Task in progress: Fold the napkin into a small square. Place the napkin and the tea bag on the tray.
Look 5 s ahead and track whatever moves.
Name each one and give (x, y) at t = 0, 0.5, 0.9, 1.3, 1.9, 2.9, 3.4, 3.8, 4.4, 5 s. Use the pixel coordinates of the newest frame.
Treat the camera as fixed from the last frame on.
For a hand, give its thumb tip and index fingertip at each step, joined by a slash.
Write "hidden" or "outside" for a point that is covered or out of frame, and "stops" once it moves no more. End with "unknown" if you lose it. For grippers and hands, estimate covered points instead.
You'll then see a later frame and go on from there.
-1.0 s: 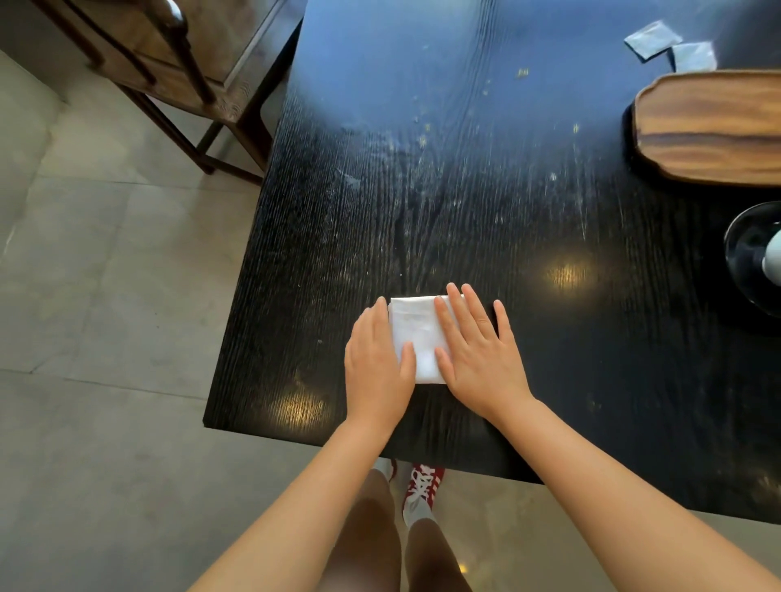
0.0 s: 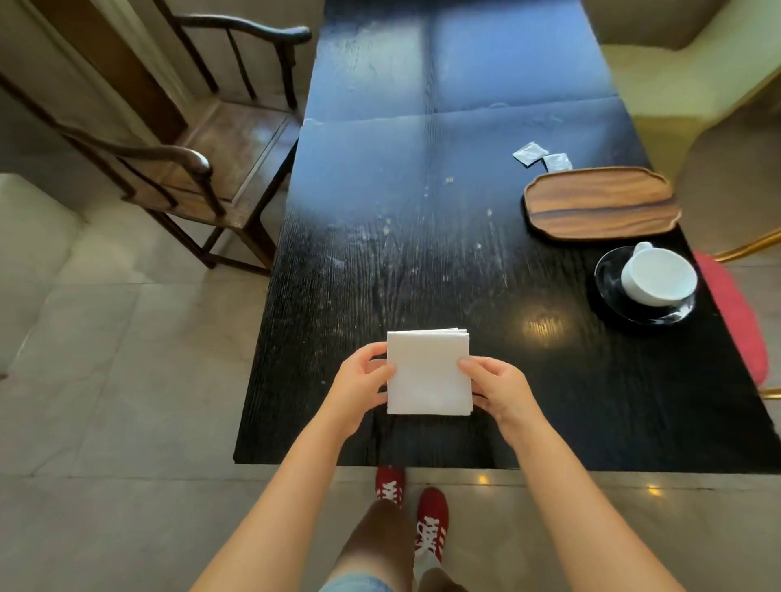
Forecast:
white folded napkin: (428, 372) (450, 351) (476, 324) (545, 262) (591, 193) (586, 200) stops
green and white tea bag: (530, 154) (530, 154) (530, 154) (530, 154) (530, 154) (530, 154) (534, 151) (531, 154) (531, 148) (591, 158)
pale beige tea bag: (558, 164) (558, 164) (558, 164) (558, 164) (558, 164) (558, 164) (558, 164) (560, 161) (615, 125) (586, 139)
left hand: (397, 365)/(400, 345) (416, 341)/(419, 328) (444, 315)/(447, 303) (512, 271)/(521, 248) (560, 199)/(563, 183) (587, 214)/(572, 185) (530, 147)/(517, 139) (523, 154)/(521, 151) (517, 153)/(529, 146) (572, 162)/(582, 153)
right hand: (461, 360)/(456, 356) (485, 345)/(487, 342) (510, 326)/(512, 314) (583, 263)/(573, 253) (617, 192)/(612, 186) (597, 198)/(591, 187) (564, 159)/(577, 160) (568, 161)/(569, 160) (610, 127)/(613, 124) (600, 159)/(592, 145)

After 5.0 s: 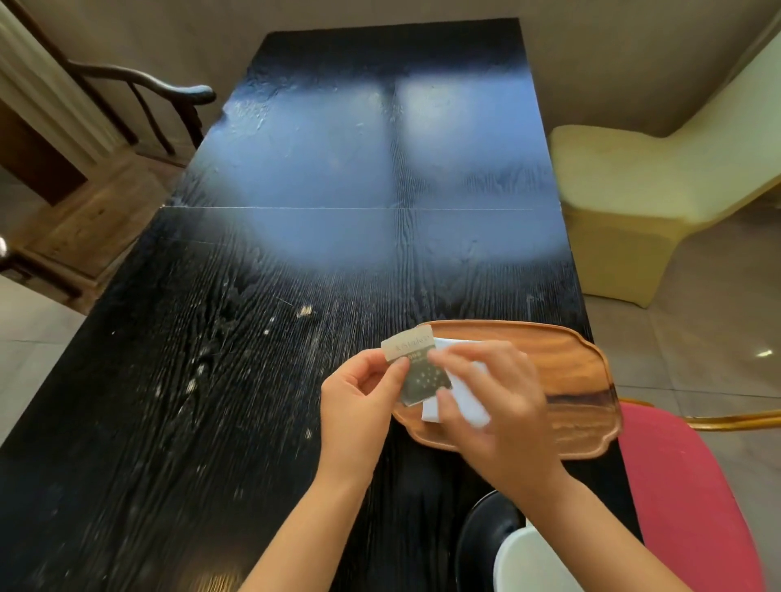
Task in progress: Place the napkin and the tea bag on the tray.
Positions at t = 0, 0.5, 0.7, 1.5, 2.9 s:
green and white tea bag: (421, 376) (457, 398) (478, 393) (557, 391) (593, 414)
pale beige tea bag: (410, 345) (457, 364) (479, 362) (553, 369) (588, 395)
left hand: (408, 362)/(417, 357) (445, 391)/(442, 375) (462, 393)/(467, 389) (585, 459)/(567, 410) (458, 348)/(453, 339)
right hand: (439, 379)/(431, 349) (467, 361)/(466, 362) (491, 362)/(489, 362) (555, 364)/(552, 367) (537, 344)/(535, 340)

